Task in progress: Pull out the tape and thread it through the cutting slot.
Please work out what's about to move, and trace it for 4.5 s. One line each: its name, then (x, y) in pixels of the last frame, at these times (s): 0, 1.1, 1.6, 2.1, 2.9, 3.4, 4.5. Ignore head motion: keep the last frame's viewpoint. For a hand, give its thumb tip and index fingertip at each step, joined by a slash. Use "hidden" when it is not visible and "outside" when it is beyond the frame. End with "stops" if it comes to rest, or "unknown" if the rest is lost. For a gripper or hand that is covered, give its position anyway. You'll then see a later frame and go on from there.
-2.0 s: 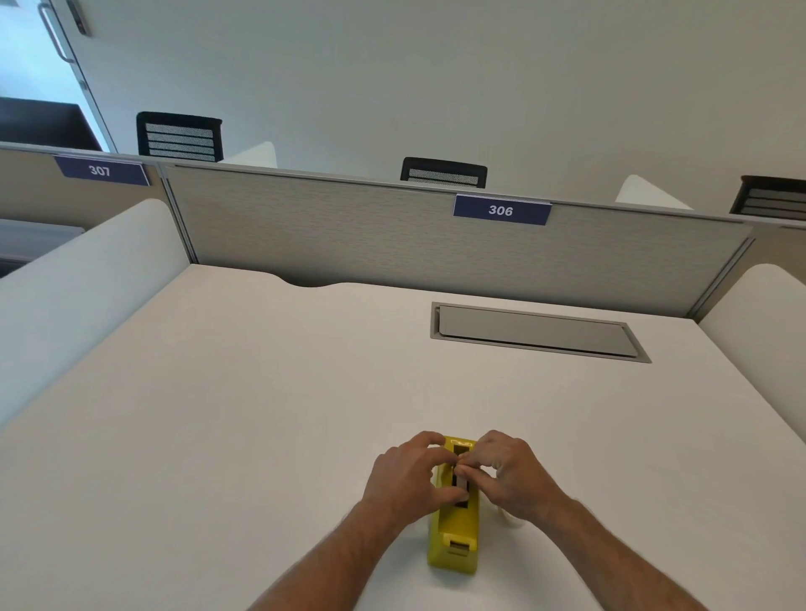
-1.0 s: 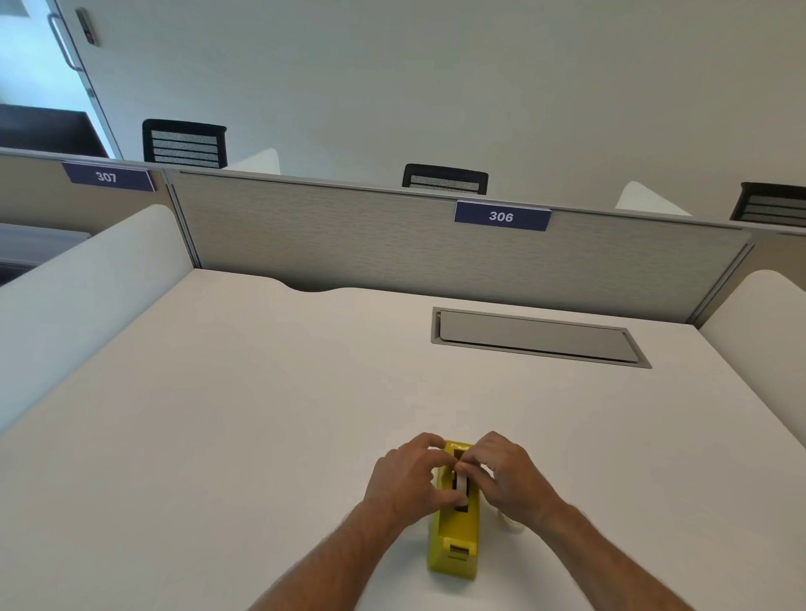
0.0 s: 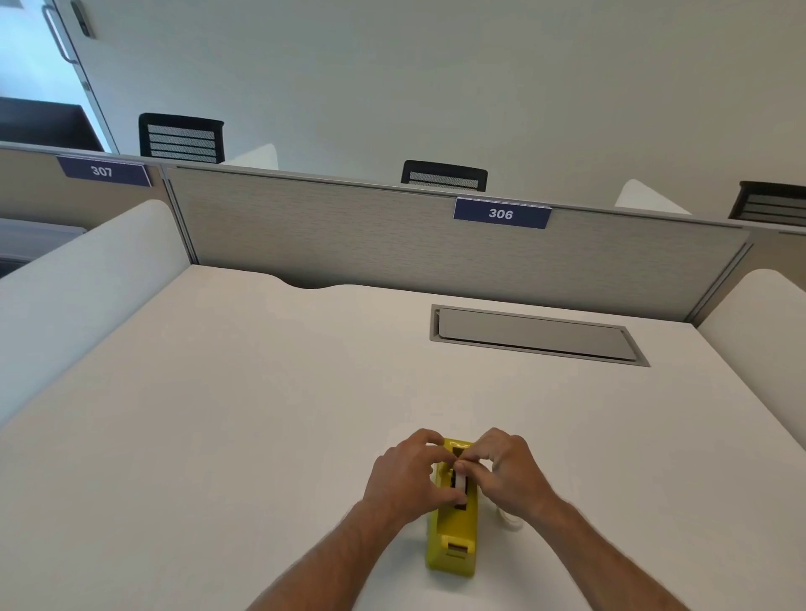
left hand: (472, 498)/(459, 457) (470, 497)/(457, 459) (470, 497)/(461, 456) (469, 497)/(463, 456) (471, 501)/(461, 458) (471, 500)/(461, 457) (454, 519)/(452, 443)

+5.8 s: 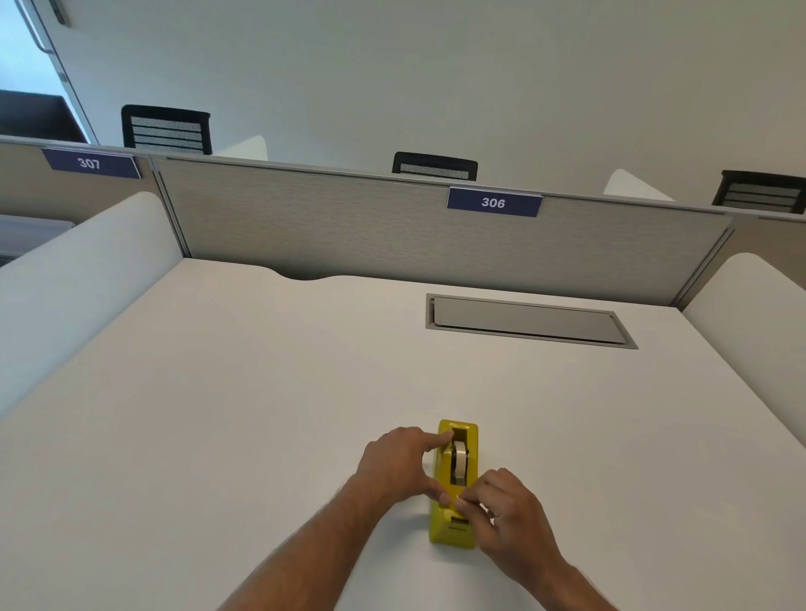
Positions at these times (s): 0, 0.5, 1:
right hand: (459, 507)/(463, 508) (459, 530)/(462, 524) (457, 538)/(460, 529)

